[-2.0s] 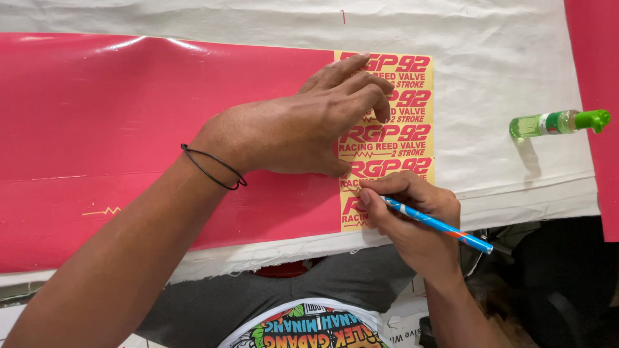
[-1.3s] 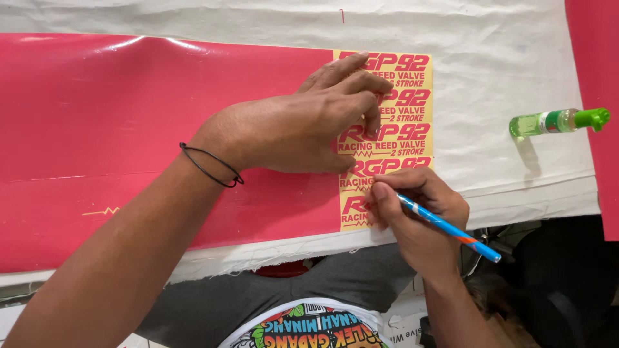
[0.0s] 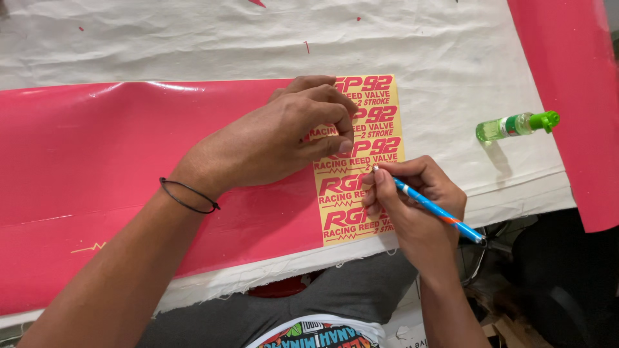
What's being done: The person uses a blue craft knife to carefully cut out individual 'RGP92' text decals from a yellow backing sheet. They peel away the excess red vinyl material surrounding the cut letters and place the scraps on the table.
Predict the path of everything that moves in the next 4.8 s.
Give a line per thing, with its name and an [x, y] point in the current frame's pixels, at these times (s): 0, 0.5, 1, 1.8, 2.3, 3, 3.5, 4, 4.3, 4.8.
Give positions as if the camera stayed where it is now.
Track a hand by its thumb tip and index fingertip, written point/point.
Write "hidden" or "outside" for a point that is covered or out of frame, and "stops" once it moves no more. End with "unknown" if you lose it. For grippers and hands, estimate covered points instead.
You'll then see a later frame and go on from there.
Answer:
blue craft knife: [427, 203] [423, 197] [421, 194] [412, 190] [413, 196] [409, 199] [399, 202] [392, 198] [393, 200] [395, 190]
left hand: [352, 146]/[346, 145] [334, 149]/[335, 146] [333, 152]/[333, 145] [331, 153]/[333, 144] [347, 152]/[331, 159] [346, 152]/[330, 159] [335, 145]/[320, 165] [311, 154]/[319, 163] [312, 154]/[317, 161] [314, 155]/[315, 159]
right hand: [378, 170]/[381, 172] [374, 171]/[376, 174] [372, 170]/[375, 173] [367, 163]/[367, 164] [371, 169]/[372, 166] [367, 175]/[370, 167] [348, 179]/[349, 179] [344, 177]/[344, 175] [347, 175]/[347, 175] [355, 162]/[358, 164]

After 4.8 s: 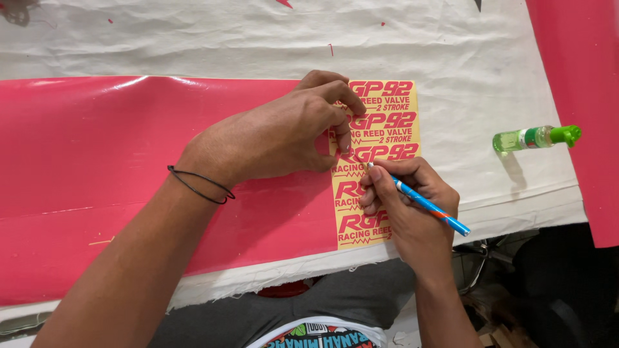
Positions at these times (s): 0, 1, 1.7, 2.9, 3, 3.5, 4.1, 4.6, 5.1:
blue craft knife: [415, 196] [415, 198] [413, 199] [394, 190] [393, 190] [392, 188] [391, 188] [389, 189] [398, 196]
left hand: [335, 158]/[335, 161] [340, 148]/[334, 159] [338, 147]/[333, 160] [323, 132]/[332, 143] [324, 135]/[331, 141] [319, 136]/[328, 140] [323, 138]/[327, 140] [319, 137]/[329, 139] [340, 131]/[329, 140]
right hand: [375, 167]/[377, 169] [376, 168]/[378, 168] [370, 172]/[370, 172] [354, 173]/[354, 160] [355, 171]/[356, 160] [355, 170]/[355, 161] [353, 170]/[354, 160] [350, 169]/[353, 160] [361, 177]/[367, 164]

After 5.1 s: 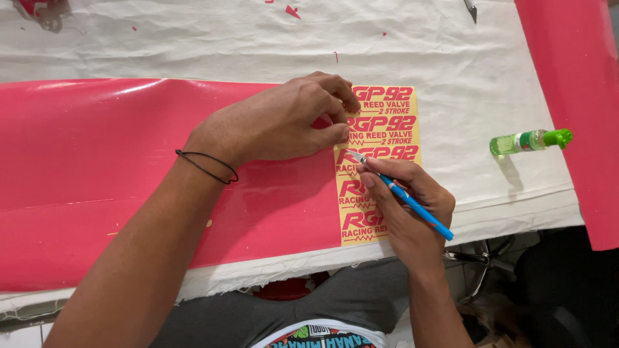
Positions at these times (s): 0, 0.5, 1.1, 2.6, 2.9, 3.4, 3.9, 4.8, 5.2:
blue craft knife: [400, 193] [405, 193] [406, 195] [416, 194] [416, 193] [415, 193] [417, 192] [418, 194] [430, 197]
left hand: [346, 131]/[335, 141] [350, 136]/[336, 147] [350, 144]/[330, 157] [348, 132]/[349, 130] [350, 133]/[349, 131] [349, 133]/[349, 131] [346, 133]/[349, 133] [356, 140]/[351, 129] [359, 158]/[356, 132]
right hand: [365, 175]/[371, 163] [369, 176]/[374, 162] [371, 176]/[375, 165] [379, 167]/[379, 165] [380, 166]/[379, 163] [378, 164]/[379, 163] [380, 163]/[380, 162] [379, 168]/[378, 164] [391, 168]/[393, 170]

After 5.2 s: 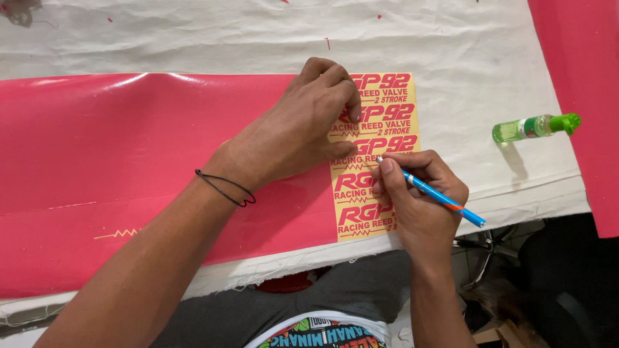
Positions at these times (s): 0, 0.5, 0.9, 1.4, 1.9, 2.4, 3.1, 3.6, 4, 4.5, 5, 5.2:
blue craft knife: [428, 189] [420, 187] [423, 189] [421, 188] [412, 182] [413, 185] [424, 209] [402, 196] [403, 198] [399, 195] [406, 198] [419, 208]
left hand: [354, 150]/[349, 123] [346, 134]/[349, 122] [344, 137]/[351, 117] [336, 134]/[352, 117] [335, 131]/[352, 118] [335, 131]/[351, 118] [353, 132]/[346, 114] [318, 144]/[335, 124] [318, 144]/[334, 124] [321, 144]/[335, 124] [347, 133]/[350, 100] [387, 165]/[378, 139]
right hand: [387, 159]/[389, 161] [380, 159]/[381, 156] [382, 159]/[385, 157] [381, 161]/[383, 157] [373, 157]/[373, 152] [372, 160]/[371, 155] [387, 170]/[388, 166] [358, 172]/[357, 172] [361, 171]/[359, 171] [356, 172]/[355, 170] [363, 171]/[363, 171] [360, 174]/[363, 174]

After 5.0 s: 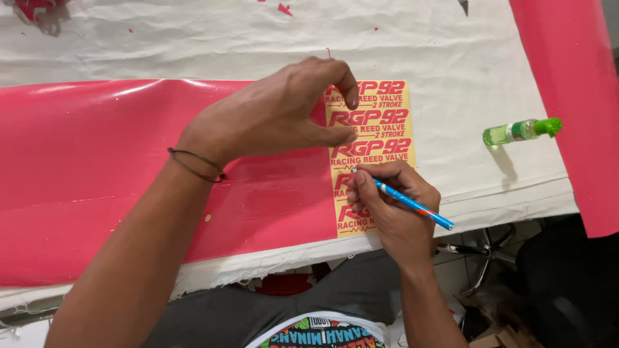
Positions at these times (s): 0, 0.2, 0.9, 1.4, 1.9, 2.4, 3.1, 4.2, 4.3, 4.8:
blue craft knife: [400, 197] [413, 207] [421, 189] [441, 152] [430, 157] [431, 159] [403, 159] [402, 156] [406, 156] [405, 114]
left hand: [345, 135]/[347, 105] [381, 162]/[373, 139] [371, 184]/[377, 177] [362, 124]/[365, 99] [345, 132]/[352, 101] [340, 121]/[347, 99] [336, 114]/[341, 96] [332, 117]/[343, 96] [333, 118]/[342, 95] [327, 109]/[333, 80]
right hand: [360, 172]/[359, 172] [357, 175]/[360, 175] [383, 165]/[378, 159] [383, 125]/[389, 135] [382, 134]/[385, 141] [382, 135]/[385, 141] [353, 139]/[356, 141] [354, 140]/[353, 135] [357, 139]/[358, 136] [353, 103]/[358, 107]

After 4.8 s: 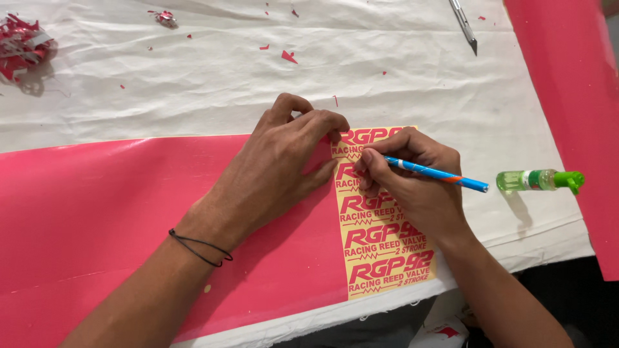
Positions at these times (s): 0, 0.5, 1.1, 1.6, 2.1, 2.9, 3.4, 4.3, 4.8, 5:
blue craft knife: [420, 169] [414, 165] [409, 165] [410, 166] [409, 166] [431, 163] [441, 167] [441, 181] [448, 189] [445, 187]
left hand: [335, 162]/[343, 134] [334, 164]/[343, 132] [331, 165]/[344, 133] [333, 165]/[344, 133] [337, 164]/[343, 134] [337, 161]/[343, 138] [326, 164]/[372, 136] [358, 156]/[362, 146] [359, 156]/[357, 153] [359, 136]/[362, 145]
right hand: [363, 154]/[368, 158] [358, 152]/[363, 160] [355, 153]/[359, 157] [359, 153]/[359, 158] [360, 153]/[359, 154] [373, 143]/[382, 152] [389, 148]/[397, 158] [390, 161]/[396, 157] [392, 165]/[401, 159] [401, 163]/[405, 148]

